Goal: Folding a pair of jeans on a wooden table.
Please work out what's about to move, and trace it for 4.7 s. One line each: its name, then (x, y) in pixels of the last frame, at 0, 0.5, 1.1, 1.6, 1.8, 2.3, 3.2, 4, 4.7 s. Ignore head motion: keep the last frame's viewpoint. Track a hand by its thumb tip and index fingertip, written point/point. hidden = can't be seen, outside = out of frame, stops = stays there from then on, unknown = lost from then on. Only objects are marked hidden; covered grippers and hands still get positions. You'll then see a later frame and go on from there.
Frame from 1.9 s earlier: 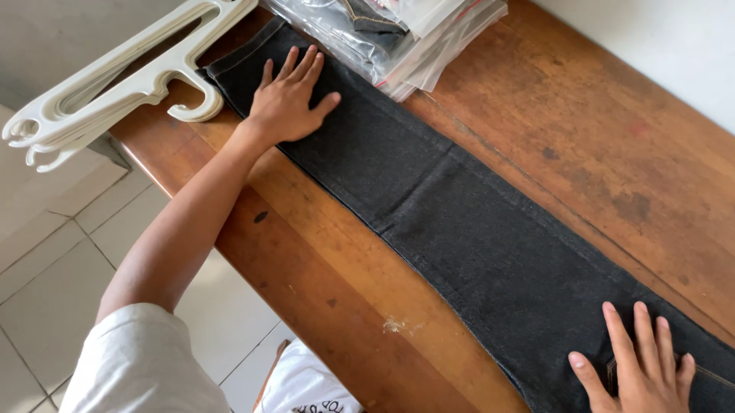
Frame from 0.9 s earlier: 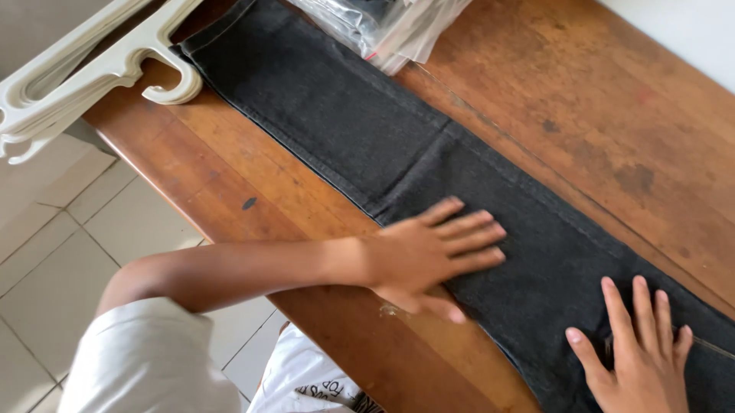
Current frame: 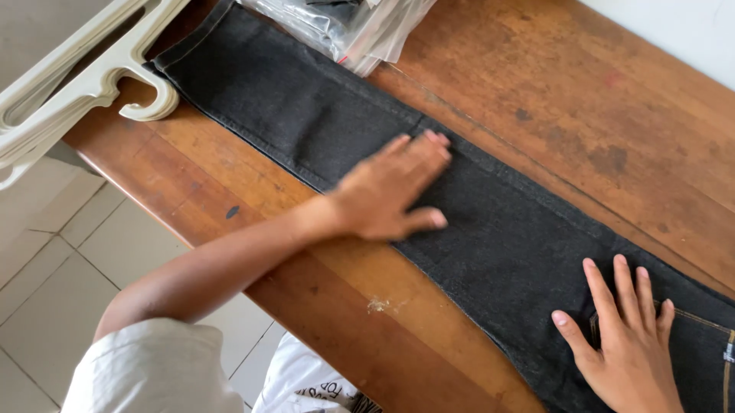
left hand: (441, 218)/(446, 151) (436, 248)/(450, 178) (324, 113)/(304, 55) (404, 221)/(420, 158) (404, 212)/(412, 143) (427, 251)/(431, 169) (451, 236)/(465, 171) (432, 189)/(436, 128) (411, 144)/(401, 83)

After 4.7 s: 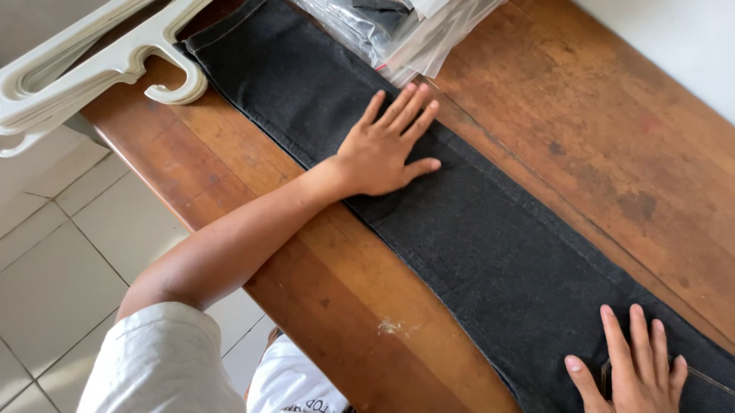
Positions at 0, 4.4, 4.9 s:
left hand: (437, 163)/(434, 101) (305, 116)/(263, 65) (274, 91)/(231, 37)
right hand: (573, 362)/(609, 316) (630, 308)/(658, 277) unknown

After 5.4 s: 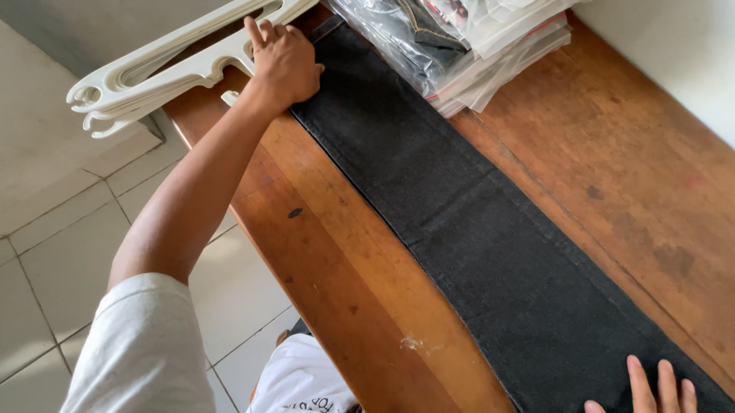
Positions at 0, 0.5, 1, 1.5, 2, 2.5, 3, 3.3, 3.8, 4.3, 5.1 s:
black denim jeans: (500, 264) (514, 280) (553, 306) (582, 346) (603, 373) (607, 393) outside stops
left hand: (317, 69)/(290, 48) (360, 75)/(357, 49) (595, 337)/(596, 304) outside (534, 288)/(567, 226) (526, 318)/(562, 254) (572, 403)/(629, 360) (553, 330)/(600, 278) outside/(659, 403) (576, 403)/(649, 377) (534, 314)/(581, 257)
right hand: (594, 394)/(634, 366) (589, 412)/(633, 371) outside/(639, 377) outside/(652, 406) outside outside outside/(669, 392) outside outside outside/(665, 392) outside/(641, 371)

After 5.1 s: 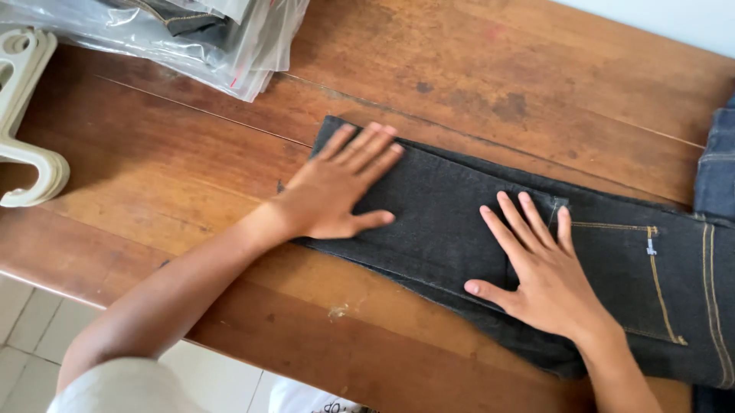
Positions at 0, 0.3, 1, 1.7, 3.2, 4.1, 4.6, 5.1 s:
left hand: (389, 218)/(399, 148) (378, 209)/(379, 139) (386, 204)/(389, 137) (391, 203)/(403, 148) (400, 240)/(423, 185) (408, 274)/(439, 219) (408, 257)/(432, 200) (409, 257)/(432, 200)
right hand: (470, 290)/(489, 209) (489, 277)/(504, 205) (541, 236)/(575, 215) (556, 234)/(596, 193) (494, 276)/(512, 213) (463, 303)/(473, 227) (477, 297)/(483, 226) (491, 282)/(497, 219)

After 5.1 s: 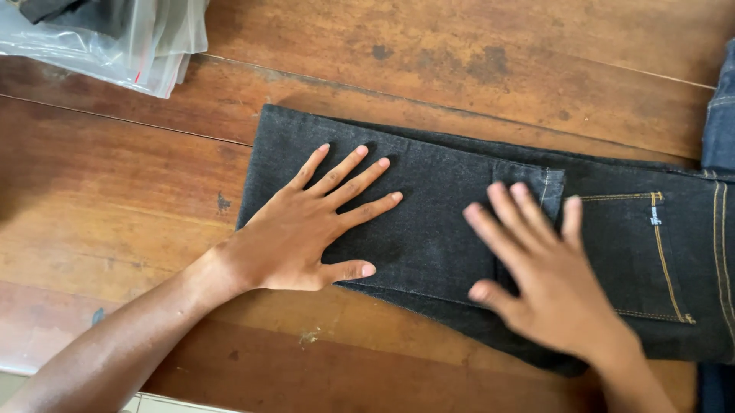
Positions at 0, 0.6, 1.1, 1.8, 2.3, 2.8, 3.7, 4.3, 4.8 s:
left hand: (375, 270)/(397, 196) (375, 271)/(398, 195) (377, 271)/(398, 196) (378, 270)/(401, 195) (379, 272)/(401, 194) (380, 271)/(401, 195) (348, 205)/(334, 116) (333, 182)/(317, 98) (359, 223)/(374, 151)
right hand: (474, 287)/(476, 207) (490, 264)/(500, 193) (521, 236)/(575, 163) (520, 238)/(586, 169) (454, 282)/(480, 211) (460, 281)/(483, 209) (475, 266)/(523, 195) (453, 285)/(479, 208) (471, 287)/(494, 204)

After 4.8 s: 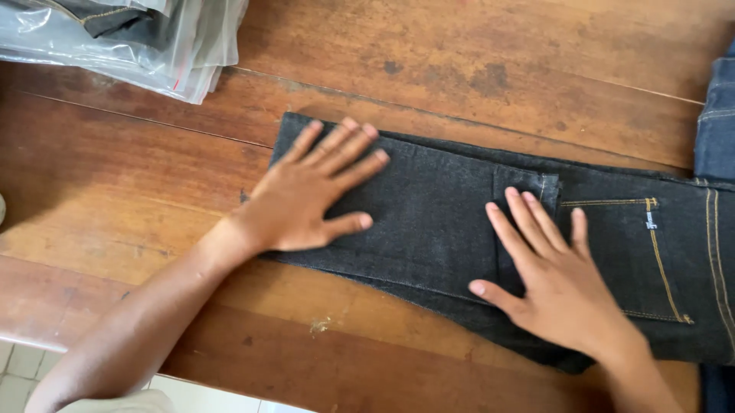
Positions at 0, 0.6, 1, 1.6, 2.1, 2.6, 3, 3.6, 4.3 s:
left hand: (372, 221)/(386, 157) (355, 186)/(351, 119) (356, 187)/(352, 119) (355, 190)/(350, 123) (355, 190)/(349, 123) (355, 192)/(349, 125) (382, 251)/(390, 165) (377, 249)/(377, 160) (365, 231)/(372, 155)
right hand: (477, 285)/(498, 207) (490, 270)/(499, 202) (498, 261)/(517, 192) (487, 276)/(502, 201) (472, 290)/(482, 212) (462, 301)/(467, 220) (472, 283)/(486, 206) (444, 309)/(449, 225) (444, 309)/(449, 227)

